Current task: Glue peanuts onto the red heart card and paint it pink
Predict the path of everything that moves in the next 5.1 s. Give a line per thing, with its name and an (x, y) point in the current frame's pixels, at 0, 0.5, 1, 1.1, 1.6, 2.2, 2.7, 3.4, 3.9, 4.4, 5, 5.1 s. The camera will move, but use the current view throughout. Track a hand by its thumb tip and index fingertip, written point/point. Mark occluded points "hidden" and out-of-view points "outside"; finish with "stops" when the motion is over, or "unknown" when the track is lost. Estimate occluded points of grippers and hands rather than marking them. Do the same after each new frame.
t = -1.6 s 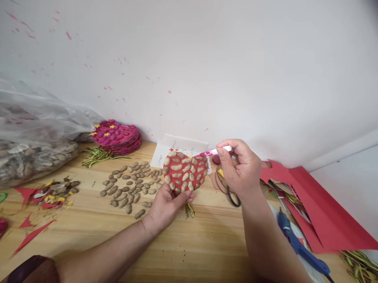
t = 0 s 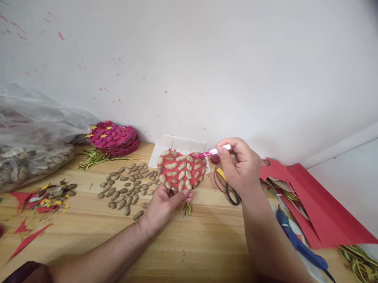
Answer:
white-handled paintbrush: (213, 152) (217, 150) (214, 150) (214, 150) (216, 150) (210, 154) (207, 156) (206, 156) (208, 154) (205, 155) stops
right hand: (220, 147)/(219, 149) (224, 144)/(223, 146) (225, 143)/(222, 146) (225, 143)/(223, 146) (224, 143)/(222, 146) (214, 152)/(213, 153) (211, 154)/(210, 155) (212, 153)/(210, 155) (213, 152)/(211, 154) (211, 153)/(209, 155) (207, 155)/(205, 156) (208, 155)/(206, 155)

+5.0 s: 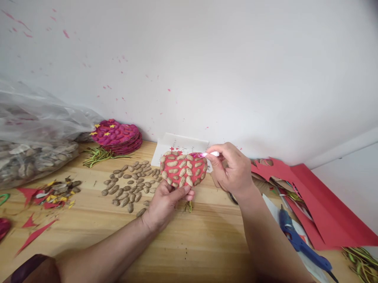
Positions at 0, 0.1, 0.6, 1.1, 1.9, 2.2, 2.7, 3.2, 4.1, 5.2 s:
white-handled paintbrush: (205, 155) (206, 154) (209, 152) (207, 154) (207, 153) (208, 153) (213, 150) stops
right hand: (210, 154)/(208, 155) (211, 153)/(209, 154) (216, 149)/(214, 151) (213, 152)/(211, 153) (215, 150)/(213, 152) (215, 150)/(214, 152) (220, 147)/(218, 148) (221, 147)/(219, 148) (220, 149)/(218, 150) (224, 147)/(222, 148)

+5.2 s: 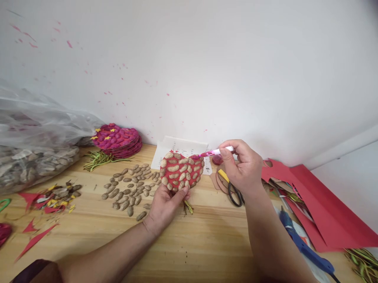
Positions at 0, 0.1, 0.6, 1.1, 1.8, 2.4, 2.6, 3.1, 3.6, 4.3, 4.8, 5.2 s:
white-handled paintbrush: (213, 153) (213, 152) (215, 152) (215, 153) (212, 154) (216, 153) (217, 153) (219, 152) (218, 153) (218, 153) (215, 153) (237, 144)
right hand: (222, 149)/(220, 150) (222, 149)/(220, 150) (224, 148)/(222, 150) (223, 149)/(221, 151) (218, 152)/(217, 154) (225, 150)/(223, 150) (226, 150)/(224, 150) (229, 149)/(227, 150) (227, 150)/(225, 151) (229, 148)/(227, 151) (224, 150)/(222, 152) (243, 140)/(242, 142)

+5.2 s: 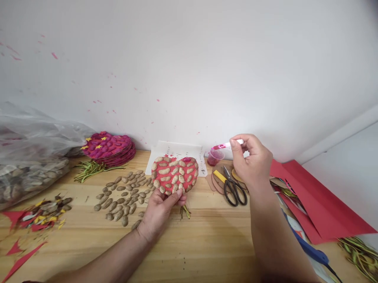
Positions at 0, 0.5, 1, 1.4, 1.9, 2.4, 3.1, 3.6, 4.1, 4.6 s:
red heart card with peanuts: (175, 175) (179, 177) (179, 177) (178, 176) (178, 175) (178, 176) (181, 179) (182, 181) stops
white-handled paintbrush: (227, 145) (223, 151) (218, 153) (217, 153) (218, 152) (220, 152) (223, 167) (223, 171) stops
left hand: (184, 189)/(180, 189) (187, 191)/(181, 191) (189, 191)/(184, 192) (188, 191)/(184, 193) (187, 190)/(183, 191) (188, 190)/(183, 193) (190, 194)/(185, 197) (191, 197)/(185, 197) stops
right hand: (232, 141)/(231, 142) (226, 145)/(226, 147) (218, 150)/(218, 153) (218, 151)/(217, 152) (219, 149)/(219, 151) (220, 148)/(220, 151) (237, 168)/(233, 164) (234, 175)/(232, 171) stops

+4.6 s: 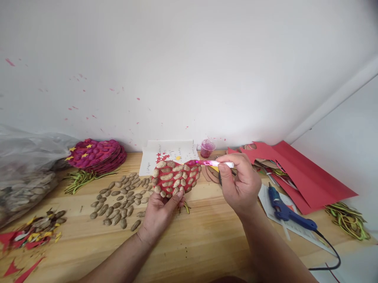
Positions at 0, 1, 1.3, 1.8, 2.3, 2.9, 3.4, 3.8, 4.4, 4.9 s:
white-handled paintbrush: (211, 164) (218, 161) (219, 161) (219, 161) (221, 160) (220, 159) (217, 162) (216, 162) (208, 167) (204, 169)
left hand: (186, 191)/(180, 191) (184, 191)/(180, 192) (184, 192)/(180, 192) (184, 192)/(179, 192) (185, 191)/(179, 191) (184, 191)/(178, 191) (183, 190)/(176, 192) (182, 190)/(175, 192) (181, 188)/(177, 195) (180, 187)/(175, 195)
right hand: (221, 164)/(218, 161) (229, 162)/(226, 159) (230, 161)/(227, 158) (232, 159)/(228, 158) (232, 158)/(228, 156) (230, 157)/(226, 156) (227, 160)/(224, 159) (226, 161)/(223, 159) (216, 166)/(213, 166) (211, 168)/(208, 169)

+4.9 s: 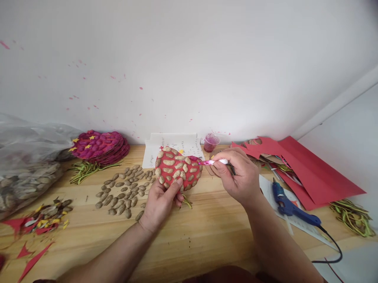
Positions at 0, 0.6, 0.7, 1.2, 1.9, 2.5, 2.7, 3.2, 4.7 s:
white-handled paintbrush: (210, 162) (209, 162) (210, 163) (210, 162) (209, 160) (214, 157) (216, 157) (219, 154) (220, 154)
right hand: (217, 162)/(213, 162) (215, 162)/(213, 163) (215, 163)/(213, 163) (217, 161)/(214, 161) (217, 160)/(214, 161) (224, 156)/(220, 156) (227, 153)/(223, 154) (231, 150)/(226, 150) (232, 149)/(227, 152)

